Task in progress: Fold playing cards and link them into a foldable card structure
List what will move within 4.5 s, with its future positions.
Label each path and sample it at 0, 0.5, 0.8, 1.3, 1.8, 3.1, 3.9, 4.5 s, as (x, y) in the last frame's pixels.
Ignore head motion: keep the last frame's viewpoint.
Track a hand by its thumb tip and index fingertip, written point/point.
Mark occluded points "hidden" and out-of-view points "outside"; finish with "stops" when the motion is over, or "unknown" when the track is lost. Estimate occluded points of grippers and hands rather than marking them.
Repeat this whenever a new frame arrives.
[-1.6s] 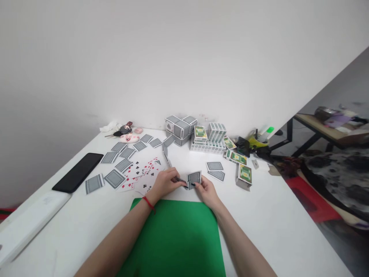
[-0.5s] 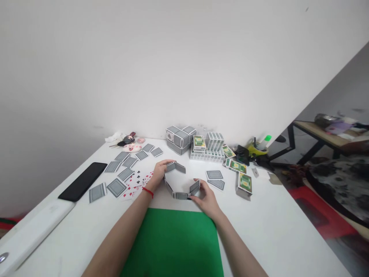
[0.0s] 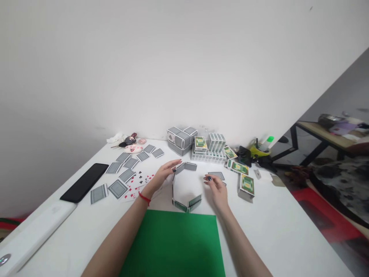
chain of linked folded playing cards: (178, 192) (182, 192) (183, 193) (182, 194) (183, 193) (183, 195) stops
left hand: (173, 175)/(181, 162) (175, 180)/(182, 170) (175, 179)/(183, 169) (175, 185)/(184, 172) (174, 184)/(184, 173) (178, 180)/(182, 177) (177, 184)/(183, 175) (177, 187)/(182, 169)
right hand: (210, 179)/(206, 177) (189, 176)/(183, 173) (188, 178)/(183, 174) (191, 180)/(185, 177) (197, 184)/(193, 186) (192, 185)/(187, 183) (185, 186)/(186, 172) (192, 183)/(191, 180)

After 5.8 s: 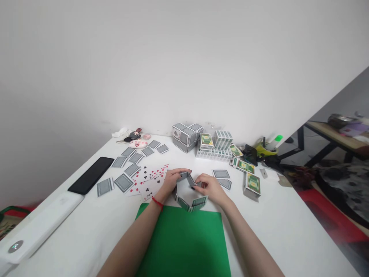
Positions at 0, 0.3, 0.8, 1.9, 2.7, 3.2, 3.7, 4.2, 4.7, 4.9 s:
left hand: (181, 177)/(190, 174) (179, 176)/(187, 174) (178, 176)/(186, 173) (178, 175)/(187, 171) (179, 169)/(189, 173) (179, 171)/(186, 173) (179, 174)/(184, 169) (179, 175)/(185, 170) stops
right hand: (194, 188)/(195, 186) (194, 189)/(194, 187) (205, 186)/(203, 173) (189, 209)/(192, 197) (188, 205)/(193, 189) (188, 204)/(193, 190) (200, 197)/(203, 183) (193, 179)/(196, 176) (196, 178)/(199, 174) (194, 180)/(199, 171)

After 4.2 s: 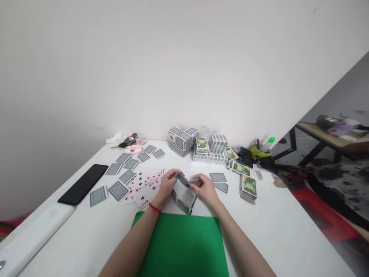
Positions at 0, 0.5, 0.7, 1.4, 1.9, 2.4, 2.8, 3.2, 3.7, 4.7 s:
gray-backed playing card: (127, 177) (127, 177) (127, 177) (127, 177) (127, 177) (127, 177) (127, 177) (128, 173) (140, 165) hidden
left hand: (176, 180)/(182, 175) (176, 181)/(182, 175) (175, 183)/(183, 175) (177, 181)/(184, 173) (177, 182)/(184, 175) (176, 181)/(184, 175) (177, 181)/(184, 175) (140, 174)/(139, 169) (146, 167)/(142, 156) (193, 174)/(194, 167)
right hand: (190, 184)/(193, 180) (193, 183)/(196, 178) (191, 185)/(195, 175) (191, 184)/(196, 169) (195, 182)/(205, 166) (216, 183)/(217, 175) (220, 178)/(221, 180) (219, 179)/(220, 176) (218, 179)/(217, 180) (214, 176)/(213, 175)

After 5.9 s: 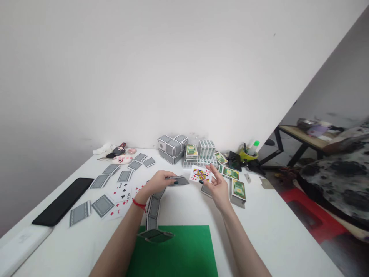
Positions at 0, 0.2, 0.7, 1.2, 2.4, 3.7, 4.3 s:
chain of linked folded playing cards: (155, 206) (154, 206) (154, 207) (155, 207) (160, 212) (162, 213) (162, 214)
gray-backed playing card: (201, 175) (200, 176) (196, 179) (196, 184) (188, 186) stops
right hand: (203, 181)/(210, 165) (203, 179)/(208, 165) (202, 181)/(200, 175) (202, 183)/(197, 184) (193, 188)/(190, 185) (193, 189)/(192, 192) (192, 190)/(192, 193)

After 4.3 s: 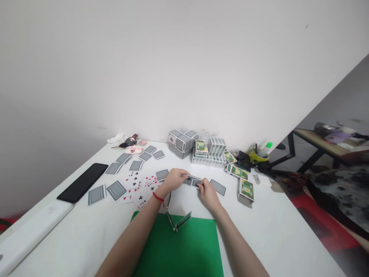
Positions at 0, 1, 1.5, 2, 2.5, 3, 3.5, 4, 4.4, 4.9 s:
chain of linked folded playing cards: (169, 205) (167, 206) (167, 201) (165, 197) (160, 189) (161, 189) (152, 201) (150, 206) (156, 214) (156, 216)
gray-backed playing card: (195, 182) (196, 174) (208, 175) (204, 179) (204, 180) (204, 179) (204, 180) (202, 182) (200, 184) (195, 188)
left hand: (187, 178)/(191, 177) (196, 182)/(203, 167) (177, 177)/(180, 181) (174, 173)/(180, 174) (174, 168)/(178, 167) (173, 165)/(180, 163) (165, 177)/(173, 173) (168, 184)/(175, 180) (169, 187)/(170, 172) (186, 179)/(189, 181)
right hand: (200, 185)/(200, 188) (206, 178)/(201, 177) (211, 177)/(214, 181) (206, 181)/(211, 186) (206, 183)/(210, 186) (206, 183)/(209, 185) (205, 183)/(206, 184) (204, 184)/(206, 187) (203, 185)/(205, 185) (200, 193)/(203, 196)

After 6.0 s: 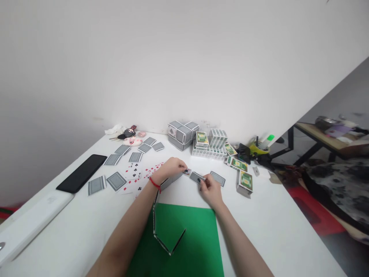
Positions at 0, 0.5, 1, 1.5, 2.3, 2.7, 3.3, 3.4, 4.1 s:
chain of linked folded playing cards: (156, 207) (157, 208) (158, 208) (162, 206) (182, 191) stops
gray-backed playing card: (197, 178) (195, 177) (193, 177) (197, 179) (198, 180) (198, 180) (200, 181) (200, 181) (200, 187)
left hand: (185, 169)/(187, 172) (186, 171)/(189, 175) (181, 175)/(178, 178) (187, 175)/(190, 177) (181, 168)/(183, 167) (175, 181)/(180, 163) (172, 175)/(181, 168) (173, 174)/(180, 168) (166, 176)/(174, 173)
right hand: (201, 181)/(202, 184) (200, 181)/(201, 184) (199, 181)/(197, 181) (196, 182)/(192, 173) (194, 187)/(198, 170) (195, 186)/(197, 171) (197, 185)/(199, 173) (198, 185)/(199, 173) (198, 194)/(196, 175)

